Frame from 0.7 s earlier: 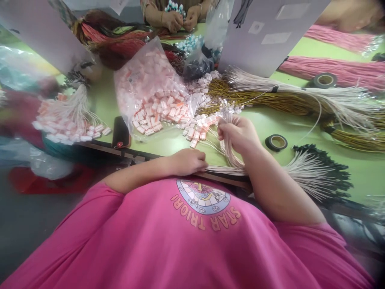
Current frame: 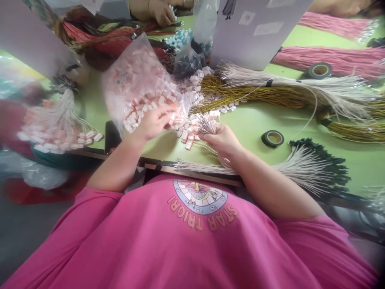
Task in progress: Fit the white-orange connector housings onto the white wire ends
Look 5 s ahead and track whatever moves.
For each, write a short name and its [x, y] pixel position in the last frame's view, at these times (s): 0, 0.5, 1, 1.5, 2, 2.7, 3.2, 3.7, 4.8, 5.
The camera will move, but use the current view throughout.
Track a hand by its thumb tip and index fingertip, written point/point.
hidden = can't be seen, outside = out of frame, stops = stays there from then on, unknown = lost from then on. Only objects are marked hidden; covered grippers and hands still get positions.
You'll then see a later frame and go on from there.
white-orange connector housing: [171, 112] [190, 134] [190, 137] [192, 138] [192, 139] hidden hidden hidden hidden hidden
white-orange connector housing: hidden hidden hidden hidden hidden hidden [188, 131] [191, 135] [193, 139] [191, 141]
left hand: [172, 119]/[177, 114] [194, 137]/[193, 133] [195, 141]/[193, 135] [197, 141]/[196, 136] [198, 144]/[197, 137] [159, 115]/[162, 112] [190, 135]/[192, 134] [196, 139]/[198, 132] [197, 144]/[199, 140] [193, 145]/[196, 141]
right hand: [198, 136]/[196, 134] [201, 135]/[203, 140] [198, 135]/[198, 138] [199, 138]/[195, 139] [198, 139]/[195, 139] [201, 134]/[201, 133] [202, 135]/[206, 137] [199, 135]/[198, 139] [196, 137]/[192, 140] [193, 140]/[189, 140]

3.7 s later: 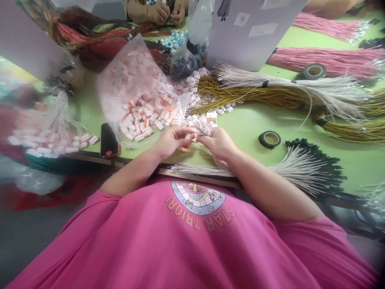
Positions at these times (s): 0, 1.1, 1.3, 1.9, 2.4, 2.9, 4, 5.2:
white-orange connector housing: hidden hidden hidden hidden [165, 124] [191, 136] [193, 139] hidden
left hand: [193, 141]/[195, 133] [194, 146]/[197, 142] [190, 147]/[193, 143] [184, 143]/[188, 137] [167, 131]/[169, 125] [195, 140]/[195, 133] [197, 142]/[199, 141] [191, 136]/[191, 129]
right hand: [196, 137]/[195, 141] [193, 139]/[189, 142] [190, 142]/[186, 142] [196, 137]/[194, 137] [200, 139]/[202, 141] [200, 138]/[199, 139] [197, 139]/[194, 140] [201, 136]/[203, 141]

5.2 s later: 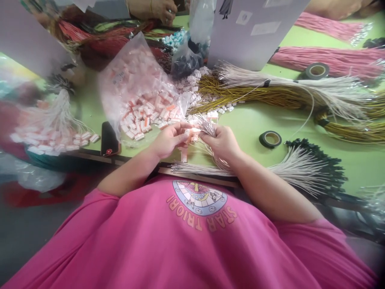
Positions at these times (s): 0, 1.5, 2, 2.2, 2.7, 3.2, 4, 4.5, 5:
white-orange connector housing: hidden [178, 138] [191, 135] [192, 136] [192, 138] [191, 137] hidden hidden hidden
white-orange connector housing: hidden hidden hidden hidden hidden hidden hidden [160, 131] [186, 136]
left hand: [191, 135]/[191, 128] [182, 139]/[180, 136] [195, 140]/[195, 133] [196, 140]/[197, 133] [195, 142]/[197, 136] [194, 141]/[194, 134] [169, 128]/[170, 123] [167, 136]/[166, 133] [193, 141]/[191, 134]
right hand: [201, 135]/[204, 140] [201, 138]/[204, 142] [200, 139]/[200, 142] [200, 139]/[201, 143] [199, 141]/[194, 142] [199, 139]/[200, 144] [198, 136]/[196, 137] [202, 138]/[205, 141] [199, 138]/[199, 140]

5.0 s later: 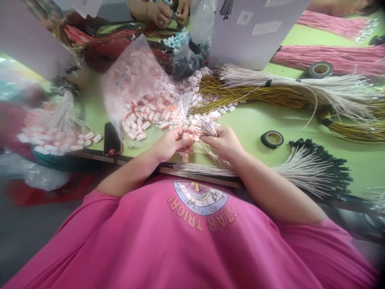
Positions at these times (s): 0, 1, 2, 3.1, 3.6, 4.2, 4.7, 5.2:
white-orange connector housing: [187, 136] [194, 139] [195, 142] hidden hidden hidden hidden hidden
white-orange connector housing: hidden hidden hidden [180, 132] [192, 138] [193, 139] [193, 139] [196, 142]
left hand: [194, 141]/[192, 134] [196, 142]/[197, 136] [197, 146]/[199, 144] [182, 137]/[184, 128] [198, 141]/[197, 136] [196, 143]/[195, 137] [196, 143]/[194, 138] [199, 145]/[198, 140]
right hand: [200, 138]/[200, 139] [203, 140]/[202, 143] [198, 141]/[195, 144] [202, 140]/[204, 142] [204, 140]/[209, 142] [201, 140]/[204, 145] [200, 139]/[202, 141] [199, 140]/[197, 143]

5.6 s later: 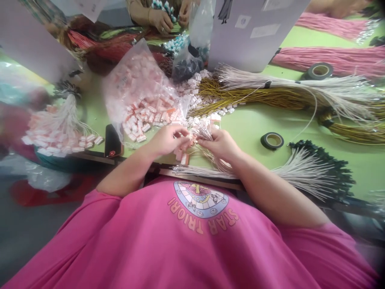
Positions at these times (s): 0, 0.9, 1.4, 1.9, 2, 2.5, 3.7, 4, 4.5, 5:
left hand: [187, 136]/[186, 134] [193, 144]/[191, 139] [195, 144]/[194, 138] [198, 146]/[195, 145] [198, 146]/[196, 144] [198, 145]/[201, 140] [192, 142]/[192, 136] [194, 143]/[195, 138] [193, 144]/[197, 139] [167, 123]/[169, 119]
right hand: [197, 141]/[196, 141] [200, 144]/[201, 145] [202, 144]/[202, 145] [201, 145]/[205, 148] [200, 144]/[202, 148] [201, 142]/[200, 146] [198, 140]/[202, 147] [197, 140]/[195, 146] [198, 142]/[198, 147] [199, 140]/[200, 142]

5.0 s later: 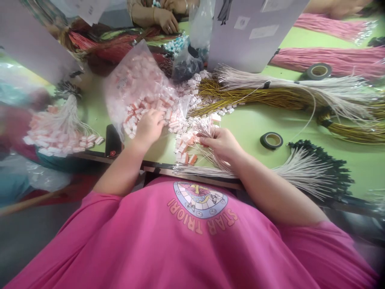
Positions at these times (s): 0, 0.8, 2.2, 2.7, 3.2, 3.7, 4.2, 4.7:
white-orange connector housing: hidden [185, 142] [194, 141] [193, 141] [194, 142] hidden hidden hidden
white-orange connector housing: hidden hidden hidden hidden hidden hidden [157, 125] [190, 139]
left hand: [167, 123]/[169, 119] [188, 136]/[188, 139] [196, 145]/[198, 139] [196, 146]/[199, 139] [198, 145]/[200, 138] [179, 140]/[182, 132] [160, 130]/[161, 125] [194, 143]/[191, 136]

